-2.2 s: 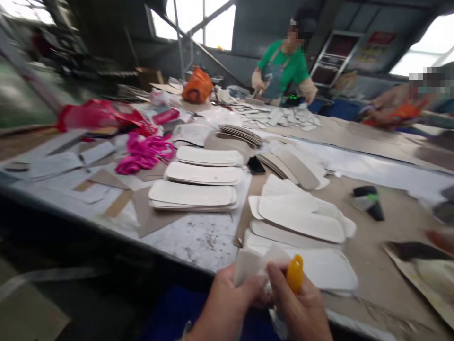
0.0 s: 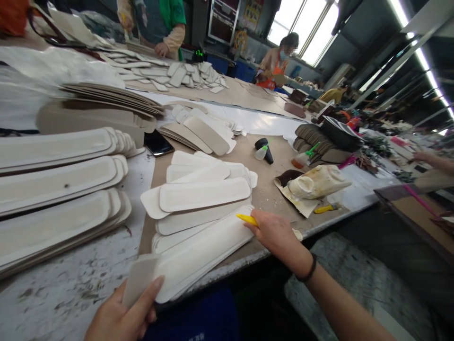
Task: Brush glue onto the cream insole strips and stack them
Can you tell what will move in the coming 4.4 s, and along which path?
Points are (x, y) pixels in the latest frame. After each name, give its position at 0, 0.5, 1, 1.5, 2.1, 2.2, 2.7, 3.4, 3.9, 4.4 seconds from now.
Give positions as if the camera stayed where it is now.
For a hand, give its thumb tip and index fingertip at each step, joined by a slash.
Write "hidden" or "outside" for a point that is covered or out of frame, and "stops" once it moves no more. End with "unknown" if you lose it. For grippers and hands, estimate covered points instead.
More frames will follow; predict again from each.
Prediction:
yellow-handled glue brush: (251, 221) (249, 217) (263, 220) (270, 235) (276, 202) (267, 213) (213, 255) (278, 226) (260, 247) (238, 253)
bunch of thin cream strips: hidden hidden (127, 289) (95, 315) (120, 275) (136, 276) (141, 283) (138, 284) stops
cream insole board: (204, 252) (204, 253) (204, 251) (205, 259) (198, 199) stops
thin cream strip: (204, 250) (203, 252) (204, 250) (206, 258) (198, 199) stops
right hand: (248, 223)/(253, 224) (245, 221)/(251, 220) (257, 217)/(256, 223) (248, 232)/(260, 240) (266, 183)/(258, 195) (263, 192)/(251, 204) (199, 249)/(211, 251) (265, 219)/(269, 222) (246, 243)/(243, 243) (226, 249)/(228, 255)

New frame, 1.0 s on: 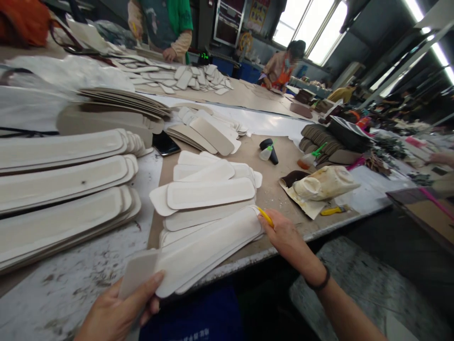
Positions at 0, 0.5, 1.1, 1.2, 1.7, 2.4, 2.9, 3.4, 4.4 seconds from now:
yellow-handled glue brush: (268, 220) (275, 235) (282, 201) (272, 212) (218, 251) (284, 225) (265, 245) (243, 251) (194, 260)
bunch of thin cream strips: (138, 279) (109, 300) (131, 266) (146, 268) (150, 275) (148, 275) (146, 276) (147, 278) (131, 294)
cream insole board: (209, 248) (211, 255) (204, 197) stops
thin cream strip: (209, 247) (212, 254) (204, 197) stops
left hand: (167, 270)/(156, 293) (146, 271)/(136, 291) (163, 245)/(157, 268) (170, 255)/(163, 281) (174, 268)/(169, 286) (176, 268)/(169, 283) (176, 271)/(170, 282) (172, 271)/(170, 281) (156, 285)/(166, 299)
right hand: (263, 216)/(261, 223) (253, 231)/(265, 240) (272, 182)/(264, 194) (269, 191)/(256, 203) (206, 244)/(216, 248) (271, 218)/(274, 221) (251, 240)/(248, 240) (231, 246)/(233, 252) (173, 267)/(181, 276)

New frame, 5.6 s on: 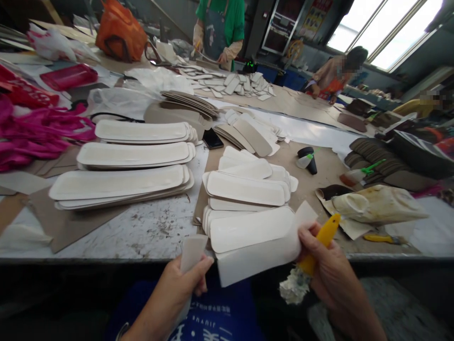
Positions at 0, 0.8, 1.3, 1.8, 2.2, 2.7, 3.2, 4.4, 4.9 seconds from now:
yellow-handled glue brush: (313, 258) (226, 225) (227, 229) (287, 222) (283, 219) (309, 224) (310, 241) (337, 221) (355, 237)
bunch of thin cream strips: (191, 260) (193, 234) (196, 229) (196, 232) (198, 230) (199, 229) (183, 236) (203, 238) (204, 233)
cream insole board: (254, 229) (254, 229) (254, 229) (246, 227) (244, 228) (249, 229) (247, 231) (244, 187) (244, 187)
thin cream strip: (264, 254) (242, 240) (241, 239) (240, 231) (239, 233) (245, 233) (247, 232) (244, 187) (244, 187)
left hand: (215, 255)/(209, 267) (209, 233)/(206, 242) (213, 229)/(203, 244) (213, 234)/(201, 254) (215, 232)/(202, 253) (216, 233)/(201, 256) (205, 232)/(196, 246) (222, 238)/(210, 261) (227, 239)/(214, 261)
right hand: (297, 229)/(300, 235) (226, 228)/(228, 231) (232, 236)/(236, 233) (283, 223)/(287, 228) (280, 222)/(284, 225) (299, 219)/(300, 227) (287, 228)/(302, 245) (342, 203)/(320, 216) (357, 211)/(347, 225)

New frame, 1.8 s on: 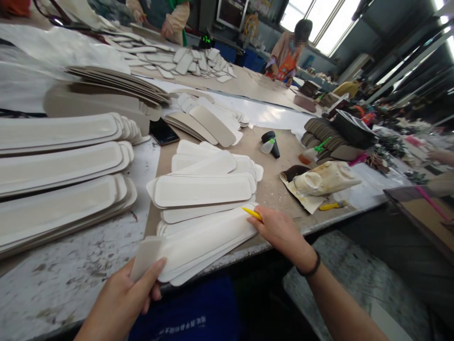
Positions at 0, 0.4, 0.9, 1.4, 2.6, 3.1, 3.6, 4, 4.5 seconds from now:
yellow-handled glue brush: (255, 215) (251, 212) (275, 213) (276, 234) (298, 211) (314, 222) (264, 186) (259, 180) (266, 166)
bunch of thin cream strips: (145, 261) (147, 259) (147, 259) (116, 283) (154, 269) (153, 263) (158, 219) (161, 190) (166, 172)
cream insole board: (207, 240) (207, 241) (213, 239) (209, 244) (201, 190) (201, 190) (201, 191) (203, 190) (209, 173)
cream insole board: hidden hidden hidden hidden (219, 241) (216, 239) (217, 228) stops
thin cream strip: (207, 239) (206, 241) (211, 240) (212, 242) (201, 190) (201, 190) (201, 191) (203, 190) (209, 173)
left hand: (169, 258)/(157, 286) (171, 255)/(157, 286) (171, 257)/(155, 291) (151, 266)/(142, 286) (180, 261)/(169, 293) (185, 261)/(173, 292) unknown
right hand: (251, 218)/(256, 221) (248, 217)/(253, 218) (265, 210)/(268, 217) (254, 226)/(269, 239) (301, 193)/(283, 205) (314, 197)/(307, 210) (252, 190)/(261, 196) (247, 189)/(253, 191) (251, 176)/(254, 172)

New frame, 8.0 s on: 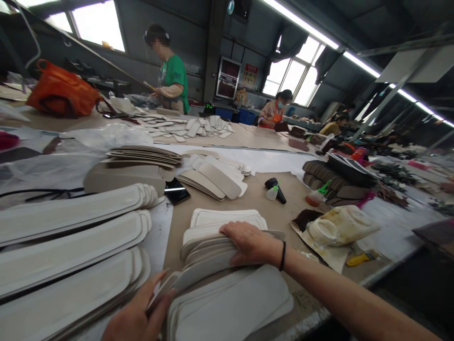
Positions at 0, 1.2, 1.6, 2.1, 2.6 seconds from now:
right hand: (233, 265)/(221, 234) (247, 251)/(246, 234) (224, 212)/(230, 213) (225, 247)/(228, 228) (233, 264)/(224, 232)

